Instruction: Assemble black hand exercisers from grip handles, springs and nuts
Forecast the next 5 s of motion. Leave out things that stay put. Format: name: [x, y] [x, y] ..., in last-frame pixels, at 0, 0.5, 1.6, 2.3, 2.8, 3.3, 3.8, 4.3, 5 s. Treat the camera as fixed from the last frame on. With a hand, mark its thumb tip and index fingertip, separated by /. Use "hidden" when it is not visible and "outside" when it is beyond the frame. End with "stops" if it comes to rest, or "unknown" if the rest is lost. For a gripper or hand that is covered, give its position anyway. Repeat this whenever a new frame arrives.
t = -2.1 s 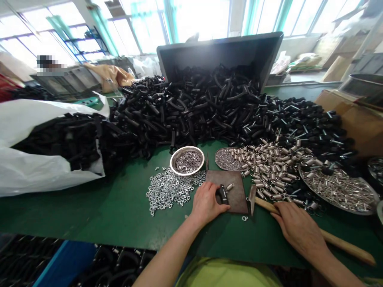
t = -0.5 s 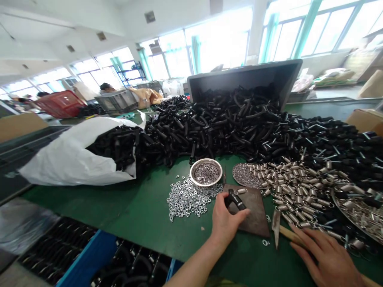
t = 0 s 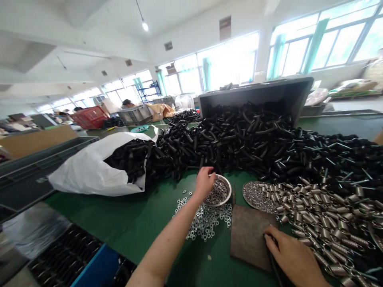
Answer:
black grip handle with spring: [273, 254] [271, 239] [275, 273] [264, 266] outside [266, 264] [260, 263] stops
black hooked grip handle: hidden [198, 162] [244, 245] [244, 247] [243, 256] [250, 238] [238, 251] [238, 251] [239, 248]
left hand: [214, 175]/[214, 170] [203, 160]/[201, 158] [282, 279]/[258, 235] [272, 279]/[246, 214] outside/[247, 228] [268, 262]/[253, 220] [212, 193]/[213, 192] [213, 186]/[212, 187] [234, 222]/[230, 228]
right hand: [271, 234]/[267, 236] [270, 234]/[264, 235] [275, 241]/[267, 239] [264, 241]/[256, 242] [255, 245]/[259, 251] [256, 232]/[261, 237] [214, 194]/[215, 191] [231, 189]/[227, 187] [250, 217]/[252, 222]

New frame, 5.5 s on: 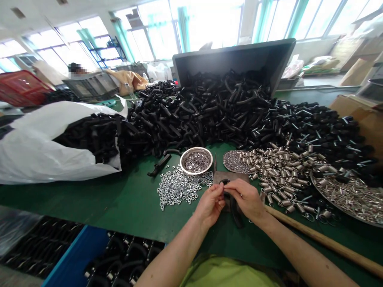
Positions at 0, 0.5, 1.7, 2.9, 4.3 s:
wooden-handled hammer: [317, 238] [317, 238] [279, 206] [316, 234] [316, 234]
black grip handle with spring: [235, 210] [234, 209] [235, 210] [223, 199] [222, 199]
black hooked grip handle: [223, 195] [217, 202] [222, 194] [237, 208] [238, 208]
left hand: [224, 184]/[222, 189] [215, 190]/[215, 189] [222, 204]/[231, 193] [233, 164]/[232, 162] [217, 188]/[214, 192]
right hand: [228, 189]/[223, 190] [229, 189]/[230, 192] [254, 191]/[246, 183] [240, 162]/[239, 163] [236, 184]/[237, 183]

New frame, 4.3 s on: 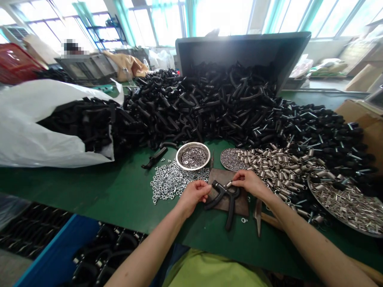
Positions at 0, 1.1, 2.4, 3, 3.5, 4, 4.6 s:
wooden-handled hammer: [311, 243] [293, 219] [279, 213] [271, 205] [274, 217] [278, 229] [309, 241]
black grip handle with spring: [217, 198] [215, 201] [219, 195] [219, 194] [126, 187] [117, 200] [117, 200]
black hooked grip handle: [232, 207] [232, 206] [233, 206] [233, 208] [141, 188] [133, 196] [133, 196]
left hand: [213, 187]/[209, 190] [233, 194]/[228, 190] [219, 202]/[218, 201] [220, 202]/[218, 200] [133, 190]/[129, 194] [188, 146]/[188, 142] [199, 126]/[196, 125]
right hand: [232, 184]/[234, 183] [282, 208]/[273, 198] [261, 206]/[250, 189] [258, 194]/[251, 181] unknown

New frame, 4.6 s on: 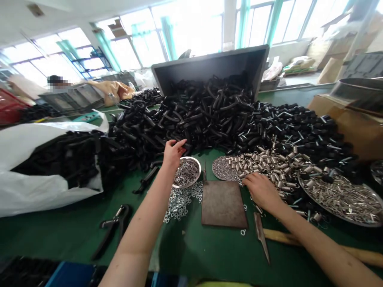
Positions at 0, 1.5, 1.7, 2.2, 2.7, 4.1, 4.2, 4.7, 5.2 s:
black grip handle with socket: [180, 147] [203, 228] [206, 226] [217, 235] [217, 251] [224, 227] [225, 226] [207, 223] [208, 232]
steel coil spring: hidden [226, 218] [227, 214] [224, 215] [233, 227] [235, 217] [235, 216] [209, 198] [206, 203]
left hand: [184, 142]/[181, 142] [217, 223]/[213, 217] [218, 224]/[215, 220] [231, 228]/[225, 223] [235, 250]/[231, 247] [234, 221]/[234, 229] [229, 217]/[231, 229] [205, 199]/[213, 212] [208, 207]/[210, 215]
right hand: [252, 186]/[246, 185] [222, 221]/[222, 217] [224, 216]/[223, 211] [224, 217]/[218, 213] [243, 219]/[241, 219] [231, 206]/[228, 211] [239, 177]/[238, 182] [278, 127]/[275, 125] [280, 127]/[278, 124]

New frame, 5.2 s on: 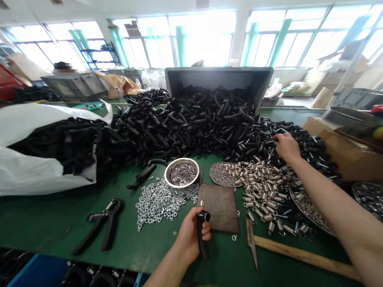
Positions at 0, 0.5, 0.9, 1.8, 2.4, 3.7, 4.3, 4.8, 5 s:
black grip handle with socket: [202, 232] [205, 230] [209, 225] [198, 220] [203, 213] [208, 217] [209, 220] stops
steel coil spring: [202, 204] [205, 203] [206, 199] [194, 199] [209, 198] [212, 204] [215, 205] stops
adjusting screw with black knob: hidden [286, 150] [238, 191] [208, 214] [209, 215] [212, 222] stops
left hand: [203, 208]/[204, 216] [206, 207]/[208, 216] [207, 203]/[210, 210] [198, 206]/[200, 210] [214, 223]/[202, 207] [217, 233]/[207, 211] [215, 231]/[209, 212] [216, 232]/[214, 207] [216, 233]/[214, 207]
right hand: [275, 140]/[274, 138] [283, 149]/[284, 148] [242, 191]/[238, 185] [210, 217]/[207, 207] [207, 193]/[208, 201] [188, 177]/[186, 177] [211, 208]/[210, 212] [222, 176]/[220, 176] [222, 175]/[222, 175]

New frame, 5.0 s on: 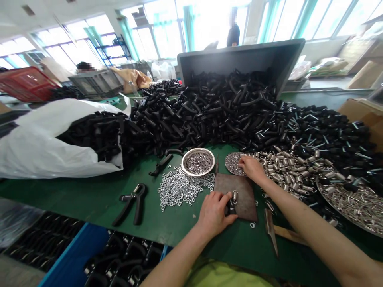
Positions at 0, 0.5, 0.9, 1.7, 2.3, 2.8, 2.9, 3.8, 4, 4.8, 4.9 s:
wooden-handled hammer: [311, 244] [311, 244] [311, 244] [311, 244] [287, 224] [266, 223] [270, 226] [326, 261] stops
black grip handle with socket: [229, 207] [218, 202] [221, 203] [220, 205] [219, 204] [219, 204] [220, 206] [242, 209] [243, 213] [237, 225] [237, 227]
steel coil spring: [235, 195] [238, 198] [238, 197] [237, 197] [236, 197] [234, 195] [233, 195] [230, 192] [229, 189] hidden hidden
adjusting screw with black knob: [232, 210] [221, 187] [218, 189] [225, 210] [224, 209] [224, 209] [224, 210] [252, 200] [254, 207] [254, 212] [254, 213]
black hooked grip handle: [161, 165] [161, 165] [161, 165] [161, 165] [161, 165] [161, 165] [161, 165] [160, 165] [161, 163] [210, 212] [213, 214]
left hand: [235, 219]/[232, 195] [219, 186]/[221, 184] [214, 186]/[224, 188] [227, 220]/[221, 197] [228, 218]/[219, 198] [228, 218]/[220, 198] [229, 219]/[220, 199] [174, 170]/[170, 162] [159, 168]/[156, 166] [219, 207]/[215, 198] [232, 221]/[220, 200]
right hand: [240, 164]/[240, 165] [238, 182]/[238, 183] [232, 192]/[234, 195] [259, 210]/[258, 208] [273, 213]/[264, 202] [249, 204]/[241, 198] [250, 209]/[242, 201] [242, 199]/[238, 192] [243, 204]/[239, 197] [242, 206]/[236, 202] [242, 206]/[235, 203]

